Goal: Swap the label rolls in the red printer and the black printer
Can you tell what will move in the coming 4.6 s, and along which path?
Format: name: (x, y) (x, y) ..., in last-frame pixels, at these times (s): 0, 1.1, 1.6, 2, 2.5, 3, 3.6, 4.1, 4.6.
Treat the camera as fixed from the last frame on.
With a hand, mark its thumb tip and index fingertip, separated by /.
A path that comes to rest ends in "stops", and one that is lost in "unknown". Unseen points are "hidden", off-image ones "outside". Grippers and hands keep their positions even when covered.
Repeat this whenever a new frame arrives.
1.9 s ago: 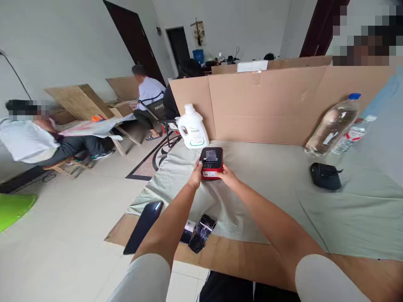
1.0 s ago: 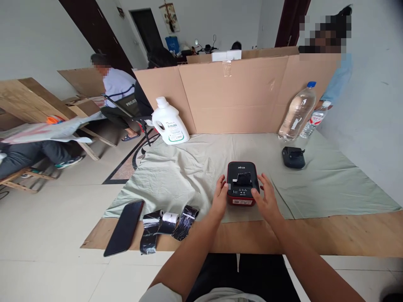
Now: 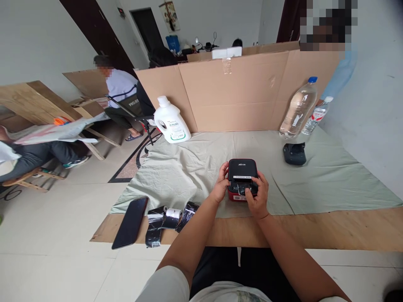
label roll with black strip: hidden hidden (229, 188) (176, 202) (175, 197) stops
label roll with black strip: (155, 223) (155, 223) (155, 223) (155, 223) (157, 225) (207, 229) (243, 174) stops
left hand: (229, 185)/(228, 162) (245, 181)/(245, 176) (227, 180)/(228, 171) (179, 200)/(184, 190) (155, 219)/(162, 212) (207, 225)/(216, 216) (243, 177)/(245, 171) (243, 170)/(246, 171) (234, 166)/(236, 154)
right hand: (248, 189)/(251, 178) (261, 184)/(257, 176) (262, 184)/(258, 176) (262, 184)/(257, 176) (261, 183)/(257, 177) (246, 191)/(258, 179) (248, 193)/(246, 190) (247, 193)/(246, 190) (246, 195)/(250, 188)

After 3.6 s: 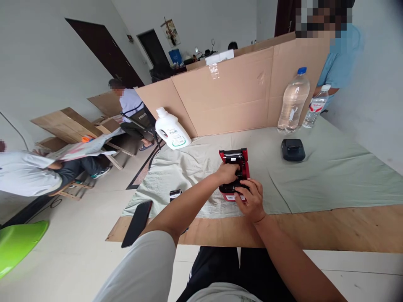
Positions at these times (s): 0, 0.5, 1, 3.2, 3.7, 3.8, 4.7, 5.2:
red label printer with black lid: (234, 176) (234, 176) (234, 178) (190, 159) stops
small black label printer: (293, 150) (293, 150) (293, 150) (293, 150) (289, 148) (290, 149) (237, 182) (237, 182)
left hand: (237, 177)/(239, 171) (234, 170)/(237, 171) (221, 167)/(224, 155) (181, 162)/(179, 159) (233, 184)/(233, 174) (238, 188)/(236, 177) (224, 184)/(229, 177) (230, 181)/(231, 170)

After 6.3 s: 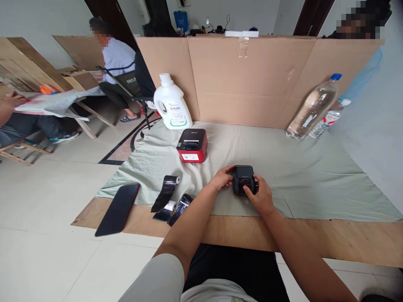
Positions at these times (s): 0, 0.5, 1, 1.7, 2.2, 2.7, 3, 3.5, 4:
label roll with black strip: (167, 190) (167, 190) (167, 190) (167, 190) (167, 190) (169, 185) (170, 183) (171, 180) (184, 168)
label roll with black strip: hidden hidden hidden (246, 176) (246, 175) (189, 192) (176, 198) (168, 196) (168, 196)
left hand: (233, 179)/(237, 165) (233, 178)/(237, 165) (238, 175)/(235, 165) (244, 175)/(245, 172) (246, 175)/(246, 171) (197, 189)/(198, 183) (178, 192)/(183, 185) (165, 180)/(177, 171) (186, 173)/(188, 163)
right hand: (246, 186)/(253, 175) (245, 187)/(253, 176) (251, 185)/(254, 170) (258, 180)/(255, 170) stops

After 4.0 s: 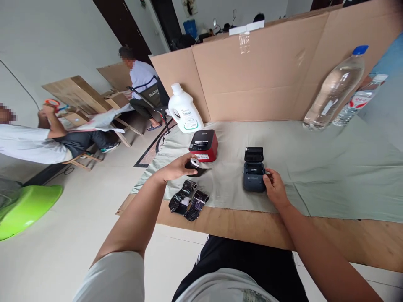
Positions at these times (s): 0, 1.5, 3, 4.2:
label roll with black strip: (195, 166) (258, 171) (257, 171) hidden
left hand: (196, 171)/(199, 161) (261, 170)/(259, 166) (249, 153)/(249, 147) (245, 172)/(252, 168)
right hand: (265, 175)/(265, 169) (266, 181)/(260, 177) (267, 185)/(260, 183) (252, 181)/(262, 169)

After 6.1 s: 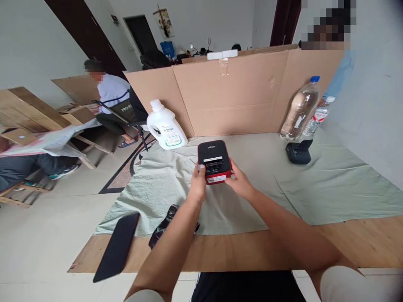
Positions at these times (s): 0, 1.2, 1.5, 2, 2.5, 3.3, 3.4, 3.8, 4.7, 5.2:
red label printer with black lid: (214, 162) (248, 180) (248, 180) (248, 180) (250, 179) (249, 180) (250, 180) stops
label roll with black strip: hidden hidden hidden (246, 178) (246, 178) (153, 204) (157, 211) stops
label roll with black strip: (167, 218) (167, 218) (167, 218) (167, 218) (167, 218) (167, 218) (167, 218) (175, 220) (248, 178) (250, 178)
left hand: (202, 164)/(204, 159) (234, 185)/(237, 167) (234, 185)/(233, 163) (234, 180)/(236, 168) (248, 178)/(247, 178) (158, 205)/(165, 197) (156, 211)/(165, 201) (173, 216)/(184, 209) (249, 178)/(252, 175) (249, 179)/(252, 171)
right hand: (224, 179)/(226, 157) (256, 186)/(253, 187) (257, 187)/(254, 185) (261, 188)/(261, 177) (263, 188)/(261, 177) (263, 187)/(260, 178) (263, 187)/(260, 177) (262, 186)/(260, 178) (255, 192)/(255, 187) (254, 192)/(251, 188)

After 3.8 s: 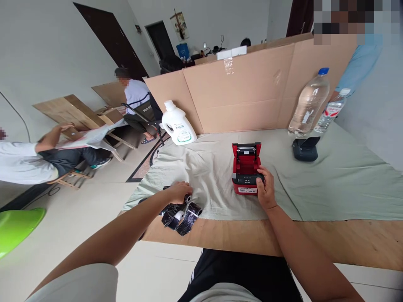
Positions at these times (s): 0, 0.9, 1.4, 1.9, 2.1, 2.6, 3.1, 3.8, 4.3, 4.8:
red label printer with black lid: (246, 171) (246, 170) (246, 171) (247, 170) (246, 170) (247, 169) (247, 171) (248, 173) (203, 157) (190, 159)
label roll with black strip: (181, 204) (247, 171) (248, 170) (246, 171) (246, 172) (248, 171) hidden hidden hidden hidden
left hand: (180, 200)/(189, 196) (248, 171)/(252, 169) (248, 172)/(252, 165) (249, 172)/(250, 170) (252, 172)/(250, 170) (242, 150)/(241, 140) (240, 180)/(241, 169) (239, 176)/(232, 166) (195, 159)/(196, 153) (185, 162)/(178, 157)
right hand: (259, 179)/(257, 171) (251, 183)/(251, 178) (250, 183)/(248, 180) (247, 185)/(247, 177) (247, 185)/(248, 180) (250, 184)/(251, 182) (248, 184)/(253, 177) (248, 181)/(263, 170) (199, 167)/(212, 153) (227, 161)/(232, 149)

